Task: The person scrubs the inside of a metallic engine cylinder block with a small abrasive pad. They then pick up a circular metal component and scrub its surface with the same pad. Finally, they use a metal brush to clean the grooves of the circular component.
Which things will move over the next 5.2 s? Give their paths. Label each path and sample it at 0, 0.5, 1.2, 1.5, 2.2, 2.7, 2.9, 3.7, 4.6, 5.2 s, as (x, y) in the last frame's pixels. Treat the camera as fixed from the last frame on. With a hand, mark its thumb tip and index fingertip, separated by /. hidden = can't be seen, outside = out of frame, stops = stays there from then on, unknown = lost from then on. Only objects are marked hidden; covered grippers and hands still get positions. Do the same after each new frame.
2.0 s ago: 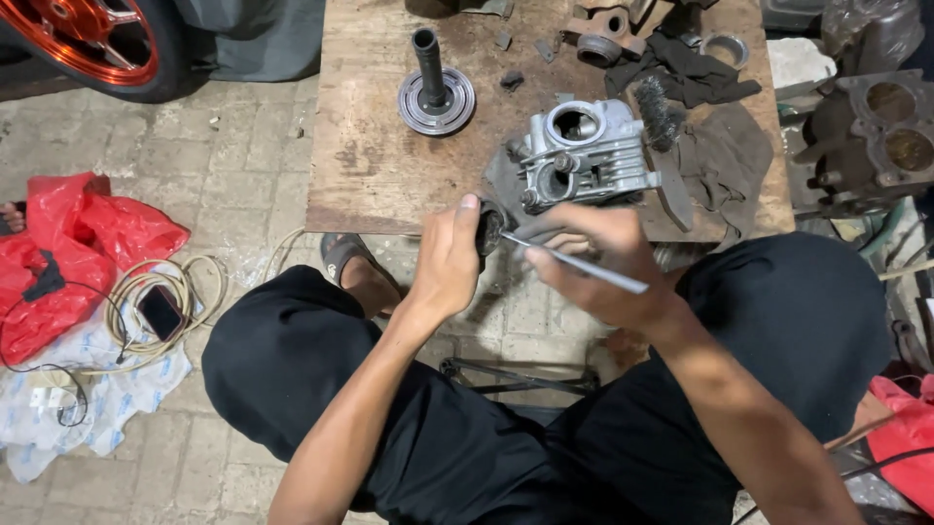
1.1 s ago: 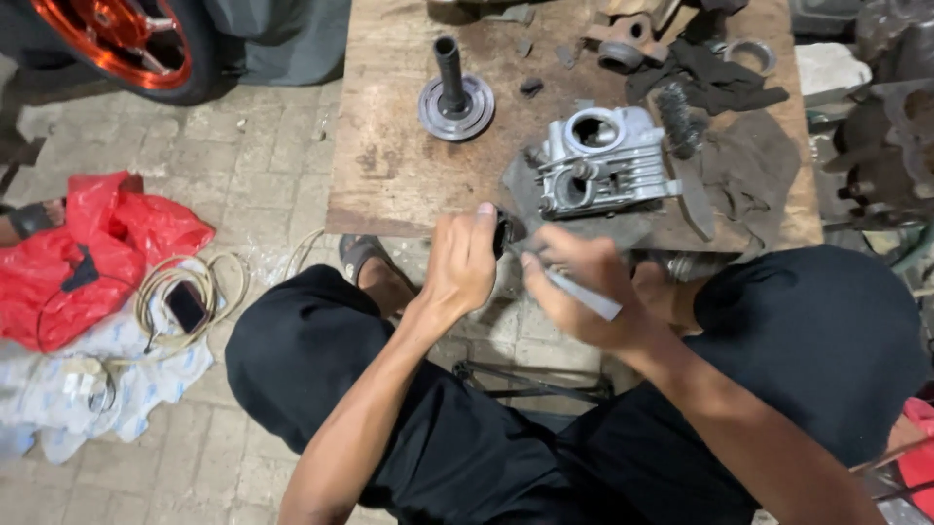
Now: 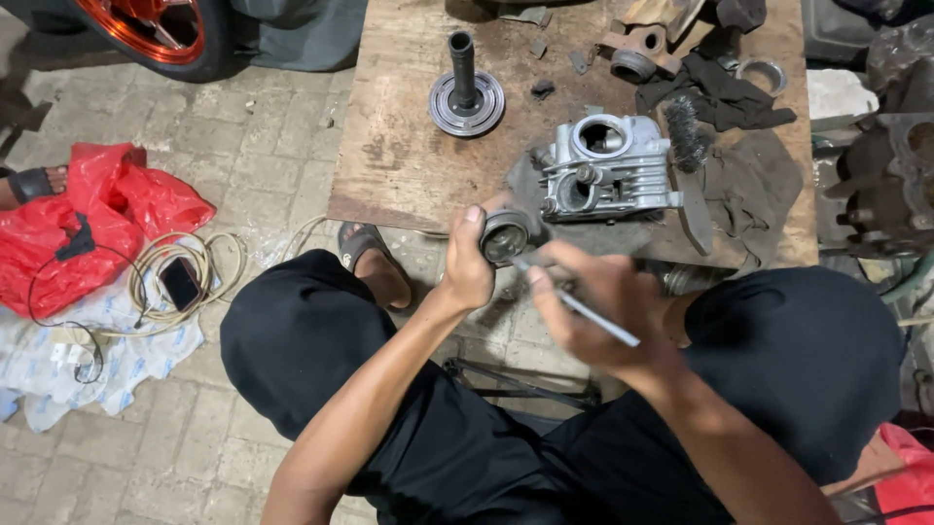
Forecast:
round grooved metal component: (506, 238) (493, 235) (505, 224) (508, 223) (494, 224) (515, 236) (507, 235) (453, 210) (494, 243) (507, 238)
thin silver metal hand tool: (575, 303) (576, 299) (562, 277) (557, 266) (557, 268) (580, 265) (573, 269) (608, 260) (569, 258) (570, 247)
left hand: (480, 206)/(537, 233) (458, 202)/(525, 226) (469, 172)/(523, 211) (489, 178)/(509, 200) (461, 200)/(517, 214) (485, 208)/(528, 234) (494, 205)/(530, 211) (398, 170)/(477, 209) (474, 240)/(503, 237) (490, 245)/(512, 236)
right hand: (541, 275)/(534, 283) (533, 265)/(529, 272) (519, 252)/(513, 256) (517, 237)/(512, 235) (515, 233)/(513, 247) (541, 239)/(539, 252) (532, 246)/(522, 251) (570, 229)/(565, 221) (535, 243)/(538, 270) (545, 236)/(520, 234)

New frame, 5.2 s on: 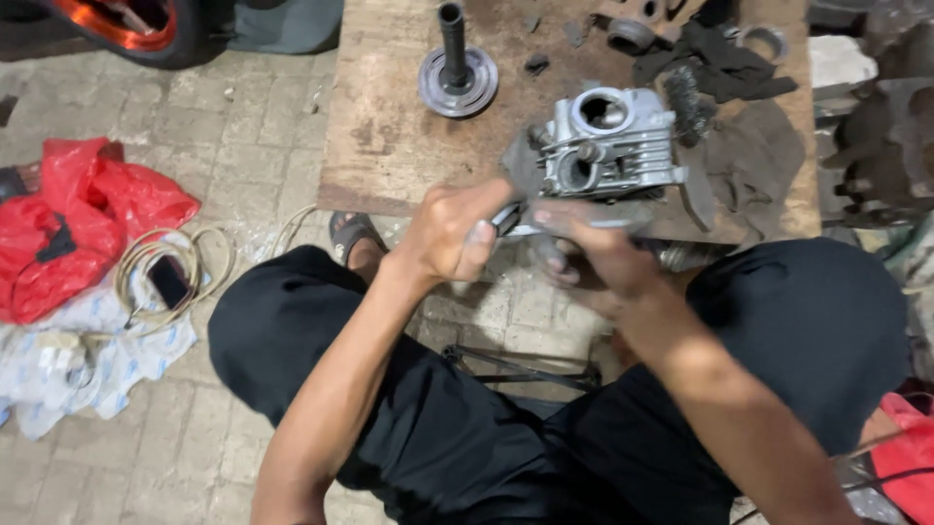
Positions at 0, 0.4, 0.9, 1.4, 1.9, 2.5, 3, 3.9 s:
round grooved metal component: (505, 219) (504, 203) (495, 217) (506, 216) (511, 198) (505, 195) (506, 197) (492, 202)
thin silver metal hand tool: (569, 227) (543, 282) (602, 261) (549, 276) (573, 251) (541, 257) (564, 233) (562, 226)
left hand: (488, 225)/(510, 216) (494, 207)/(505, 206) (468, 171)/(528, 204) (489, 188)/(530, 204) (486, 162)/(534, 190) (492, 181)/(492, 183) (498, 182)/(496, 194) (464, 171)/(519, 195)
right hand: (543, 216)/(517, 215) (512, 259)/(517, 255) (555, 240)/(555, 257) (511, 254)/(520, 257) (540, 233)/(548, 239) (516, 227)/(517, 231) (521, 213)/(520, 225) (536, 203)/(526, 223)

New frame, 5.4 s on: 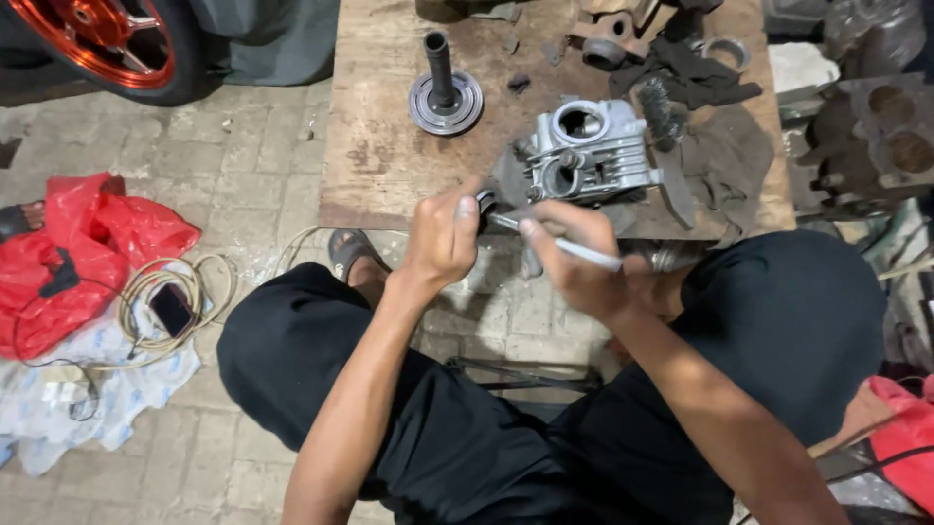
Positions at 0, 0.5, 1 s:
round grooved metal component: (486, 209) (499, 227) (505, 236)
thin silver metal hand tool: (558, 242) (553, 247) (540, 287)
left hand: (472, 198)/(491, 207) (483, 230)/(492, 229) (489, 231)/(489, 233)
right hand: (524, 227)/(520, 225) (520, 231)/(515, 258) (510, 269)/(509, 263)

